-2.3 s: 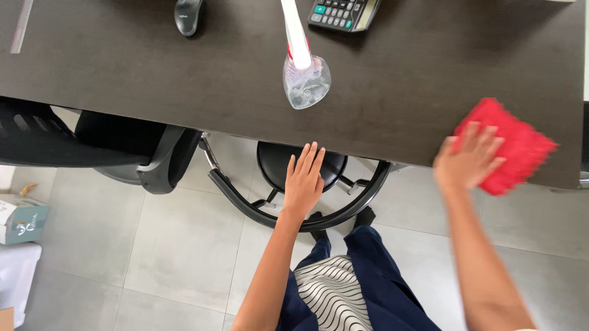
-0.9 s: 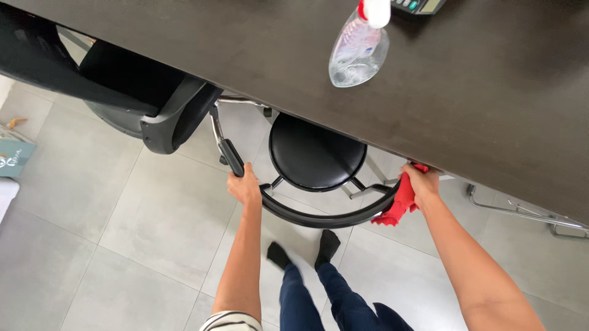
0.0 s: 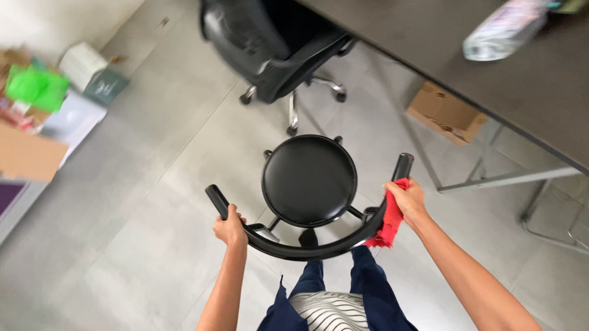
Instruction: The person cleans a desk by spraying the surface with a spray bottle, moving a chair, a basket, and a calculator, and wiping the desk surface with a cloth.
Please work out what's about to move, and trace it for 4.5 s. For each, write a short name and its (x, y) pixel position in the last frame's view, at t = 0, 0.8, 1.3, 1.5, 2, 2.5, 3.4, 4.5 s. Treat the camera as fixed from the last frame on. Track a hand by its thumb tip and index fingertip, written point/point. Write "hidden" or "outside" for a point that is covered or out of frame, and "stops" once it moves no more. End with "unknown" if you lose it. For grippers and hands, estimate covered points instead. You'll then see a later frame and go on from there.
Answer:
red cleaning cloth: (390, 216) (352, 203) (336, 198) (333, 194) (447, 205) outside outside (533, 83)
black round-seat chair with curved backrest: (309, 180) (258, 209) (244, 198) (295, 141) stops
clear spray bottle with white and red trigger: (508, 26) (508, 26) (508, 26) (508, 26) (508, 26) (508, 26) (441, 56) outside
left hand: (233, 205)/(235, 213) (212, 266)/(219, 271) (202, 257)/(206, 263) (195, 242)/(167, 249) (357, 148)/(350, 123) outside (536, 28)/(548, 20) outside
right hand: (385, 185)/(391, 185) (336, 181)/(343, 178) (319, 174)/(330, 172) (319, 171)/(333, 175) (466, 181)/(450, 177) outside outside (490, 102)/(504, 75)

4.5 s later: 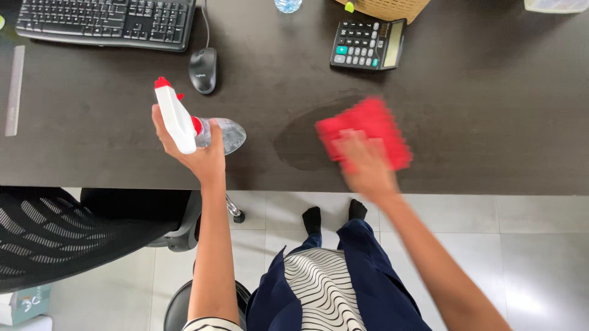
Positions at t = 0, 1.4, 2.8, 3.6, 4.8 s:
red cleaning cloth: (364, 135) (500, 146) (408, 157) (422, 160) (367, 148)
left hand: (214, 122)/(160, 108) (234, 140)/(179, 139) (284, 157)/(267, 139) (282, 154)/(267, 136) (338, 172)/(339, 156)
right hand: (345, 165)/(340, 141) (459, 140)/(479, 120) (361, 171)/(377, 144) (416, 180)/(421, 153) (383, 175)/(379, 153)

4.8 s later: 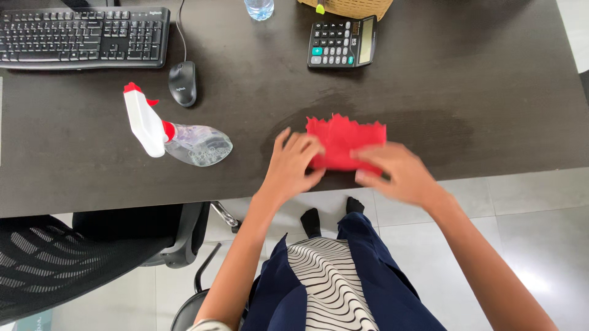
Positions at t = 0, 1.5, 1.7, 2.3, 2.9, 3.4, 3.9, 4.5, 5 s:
red cleaning cloth: (346, 144) (344, 124) (355, 85) (345, 155) (338, 149) (341, 152) (309, 155) (302, 158) (490, 144)
left hand: (321, 170)/(319, 154) (318, 118)/(311, 103) (283, 75)/(281, 61) (285, 161)/(280, 149) (278, 162)/(256, 139) (285, 177)/(261, 154) (278, 176)/(275, 179) (263, 167)/(260, 162) (265, 151)/(254, 137)
right hand: (364, 170)/(358, 149) (382, 117)/(395, 98) (433, 68)/(437, 60) (414, 155)/(406, 148) (408, 137)/(410, 137) (392, 166)/(403, 171) (289, 183)/(292, 176) (284, 200)/(275, 161) (450, 135)/(470, 116)

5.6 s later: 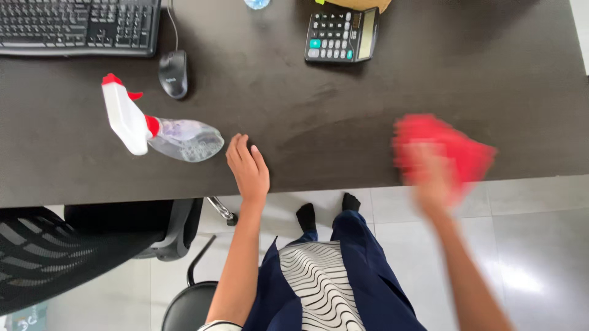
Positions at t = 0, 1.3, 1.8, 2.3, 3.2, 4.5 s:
red cleaning cloth: (442, 158) (411, 101) (390, 104) (371, 115) (442, 120) (288, 137)
right hand: (417, 165)/(414, 143) (362, 113)/(386, 88) (359, 122)/(363, 98) (326, 133)/(339, 106) (399, 121)/(435, 98) (276, 168)/(264, 144)

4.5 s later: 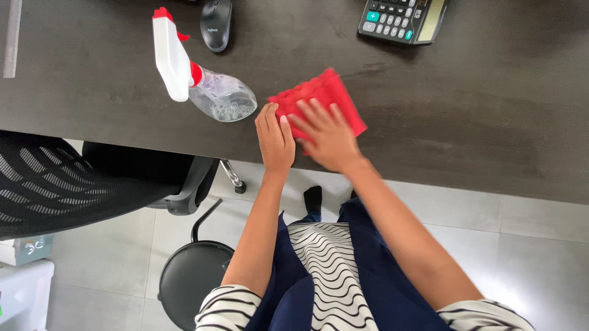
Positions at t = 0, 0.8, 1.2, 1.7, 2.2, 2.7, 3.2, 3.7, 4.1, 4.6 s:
red cleaning cloth: (318, 110) (327, 134) (545, 155) (337, 143) outside (365, 144) (585, 116) (337, 114) (532, 110) (354, 86)
left hand: (284, 119)/(277, 105) (288, 116)/(282, 103) (289, 115)/(283, 104) (291, 113)/(286, 102) (339, 123)/(339, 111) (372, 130)/(371, 120) (335, 132)/(335, 124) (306, 82)/(308, 75) (306, 71)/(305, 65) (308, 74)/(306, 63)
right hand: (301, 141)/(292, 114) (309, 164)/(306, 133) (502, 148)/(527, 130) (318, 175)/(315, 141) (573, 148)/outside (359, 183)/(351, 159) (542, 97)/(578, 91) (317, 137)/(312, 114) (508, 94)/(533, 87) (333, 107)/(331, 80)

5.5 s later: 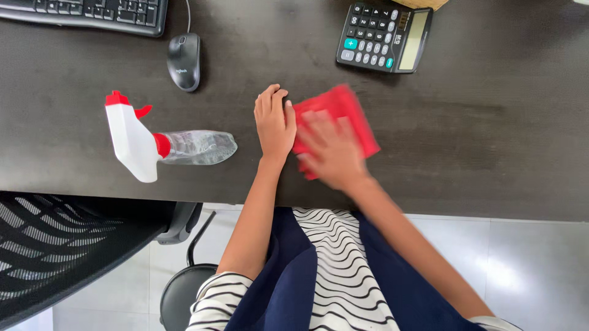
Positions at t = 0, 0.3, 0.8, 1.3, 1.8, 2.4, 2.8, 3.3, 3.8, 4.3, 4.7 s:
red cleaning cloth: (333, 131) (511, 136) (326, 138) (496, 141) (390, 127) (391, 132) (369, 147) (461, 150) (477, 168) (382, 164) (445, 166)
left hand: (286, 101)/(284, 92) (289, 104)/(285, 92) (288, 103)/(285, 93) (292, 104)/(286, 90) (292, 105)/(286, 88) (290, 106)/(286, 92) (282, 152)/(277, 138) (283, 152)/(277, 138) (276, 162)/(275, 142) (279, 159)/(276, 139) (278, 163)/(278, 143)
right hand: (302, 156)/(303, 122) (476, 126)/(506, 106) (298, 162)/(298, 133) (466, 122)/(501, 111) (357, 147)/(367, 113) (344, 139)/(371, 109) (340, 175)/(342, 141) (422, 139)/(458, 120) (433, 174)/(453, 146) (342, 181)/(357, 150) (410, 174)/(419, 146)

